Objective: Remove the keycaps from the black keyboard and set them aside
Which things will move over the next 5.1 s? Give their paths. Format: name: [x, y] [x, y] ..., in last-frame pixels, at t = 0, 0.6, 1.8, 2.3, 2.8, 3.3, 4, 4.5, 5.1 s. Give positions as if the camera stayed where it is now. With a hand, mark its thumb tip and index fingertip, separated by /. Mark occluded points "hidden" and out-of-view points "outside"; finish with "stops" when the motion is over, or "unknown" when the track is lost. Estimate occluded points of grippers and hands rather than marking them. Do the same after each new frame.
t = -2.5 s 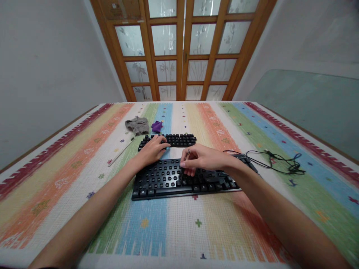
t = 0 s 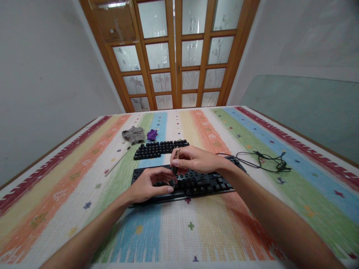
small metal prying tool: [177, 155] [177, 153] [175, 161] [175, 162] [181, 162] [189, 163] [176, 173] [178, 159] [186, 159]
small black keycap: [173, 182] [165, 171] [162, 155] [162, 155] hidden hidden hidden hidden hidden
left hand: [173, 191]/[174, 178] [166, 175]/[166, 170] [164, 156]/[166, 156] [164, 156]/[166, 155] [161, 158]/[165, 154] [166, 179]/[168, 173] [166, 182]/[171, 176] [166, 182]/[171, 178] [180, 195]/[184, 170]
right hand: [170, 164]/[175, 168] [173, 162]/[175, 165] [171, 171]/[178, 175] [172, 172]/[177, 176] [177, 172]/[179, 176] [181, 167]/[185, 172] [172, 178]/[174, 184] [174, 162]/[176, 170] [181, 164]/[182, 172]

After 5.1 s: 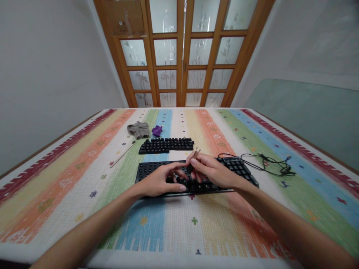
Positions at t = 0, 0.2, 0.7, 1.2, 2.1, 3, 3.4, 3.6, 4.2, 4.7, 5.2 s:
small metal prying tool: [195, 155] [200, 158] [203, 160] [207, 159] [209, 161] [214, 156] [214, 156] [214, 156] [212, 158] [210, 159] [209, 162]
small black keycap: hidden [184, 184] [183, 182] [186, 177] [187, 179] [178, 154] [177, 156] [176, 154] [172, 151] stops
left hand: [186, 190]/[191, 167] [189, 194]/[191, 169] [183, 187]/[185, 171] [185, 182]/[186, 176] [187, 183]/[185, 182] [178, 157]/[179, 158] [175, 158]/[177, 157] [175, 156]/[177, 155] [173, 153]/[175, 154] [170, 152]/[172, 152] [170, 153]/[173, 151]
right hand: [190, 160]/[189, 168] [194, 164]/[190, 170] [197, 166]/[192, 171] [201, 164]/[195, 168] [204, 165]/[197, 168] [208, 158]/[202, 162] [207, 159]/[201, 163] [207, 160]/[202, 164] [205, 162]/[200, 166] [204, 164]/[199, 167] [202, 167]/[201, 173]

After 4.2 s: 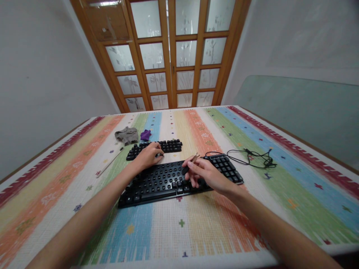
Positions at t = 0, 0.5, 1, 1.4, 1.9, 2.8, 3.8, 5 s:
small metal prying tool: [194, 158] [193, 159] [192, 163] [183, 167] [175, 159] [190, 165] [194, 160] [193, 162]
small black keycap: hidden hidden hidden hidden hidden [172, 190] [168, 160] [161, 154]
left hand: [162, 157]/[164, 157] [159, 155]/[161, 155] [158, 157]/[161, 155] [161, 177]/[162, 170] [162, 178]/[162, 175] [175, 197]/[178, 176] [168, 162]/[170, 160] [163, 156]/[164, 154]
right hand: [187, 163]/[184, 168] [186, 165]/[184, 169] [185, 169]/[185, 174] [177, 174]/[177, 178] [170, 162]/[173, 170] [186, 173]/[183, 177] [187, 166]/[185, 171] [186, 169]/[185, 174]

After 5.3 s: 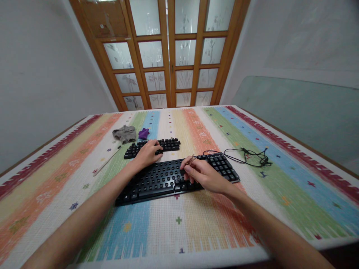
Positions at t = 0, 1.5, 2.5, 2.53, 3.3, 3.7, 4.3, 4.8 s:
small metal prying tool: [190, 160] [180, 168] [192, 153] [193, 153] [188, 160] stops
small black keycap: hidden hidden [177, 178] [177, 178] [168, 159] [167, 153] [166, 153] [164, 152]
left hand: [161, 155]/[163, 152] [168, 176]/[171, 172] [179, 184]/[182, 168] [179, 184]/[182, 169] [167, 162]/[169, 160] [167, 156]/[168, 155] [166, 155]/[168, 155] [165, 153]/[166, 153]
right hand: [183, 167]/[183, 172] [177, 174]/[175, 178] [187, 159]/[183, 164] [187, 159]/[183, 165] [185, 166]/[185, 172] stops

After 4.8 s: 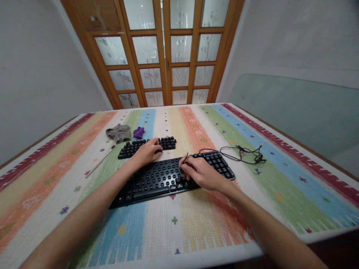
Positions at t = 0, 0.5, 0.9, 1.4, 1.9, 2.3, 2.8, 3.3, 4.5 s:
small metal prying tool: [186, 159] [184, 162] [179, 168] [183, 156] [180, 162] [185, 152] [190, 156] stops
small black keycap: hidden hidden hidden hidden hidden hidden [178, 182] [167, 156] [164, 150]
left hand: [161, 153]/[162, 152] [159, 153]/[162, 150] [162, 153]/[164, 153] [161, 153]/[164, 152] [162, 160]/[164, 158] [173, 179]/[175, 170] [179, 188]/[181, 173] [167, 160]/[170, 158] [165, 152]/[167, 153]
right hand: [181, 166]/[181, 171] [179, 168]/[180, 172] [176, 175]/[177, 180] [179, 161]/[178, 168] [177, 169]/[177, 175] [179, 157]/[179, 164] [186, 162]/[182, 169] [186, 158]/[185, 164] [186, 159]/[185, 166]

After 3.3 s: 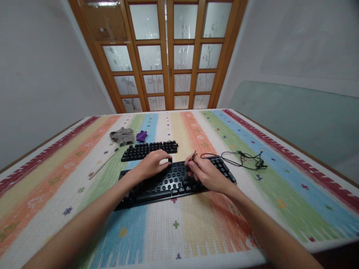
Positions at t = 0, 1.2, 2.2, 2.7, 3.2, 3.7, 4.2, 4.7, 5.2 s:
small metal prying tool: [194, 156] [193, 158] [201, 157] hidden hidden hidden hidden hidden hidden
long black keycap: hidden hidden [191, 181] [190, 181] [190, 177] [189, 176] [189, 176] [185, 170] [175, 155]
left hand: [170, 163]/[172, 161] [167, 155]/[169, 157] [188, 188]/[187, 183] [189, 188]/[186, 186] [188, 184]/[185, 185] [188, 184]/[185, 184] [188, 184]/[185, 184] [182, 174]/[180, 173] [147, 162]/[146, 160]
right hand: [188, 162]/[187, 168] [188, 163]/[187, 170] [198, 160]/[200, 169] [194, 184]/[196, 184] [195, 184]/[198, 183] [195, 184]/[196, 181] [196, 183]/[195, 181] [188, 174]/[191, 172] [180, 156]/[183, 157]

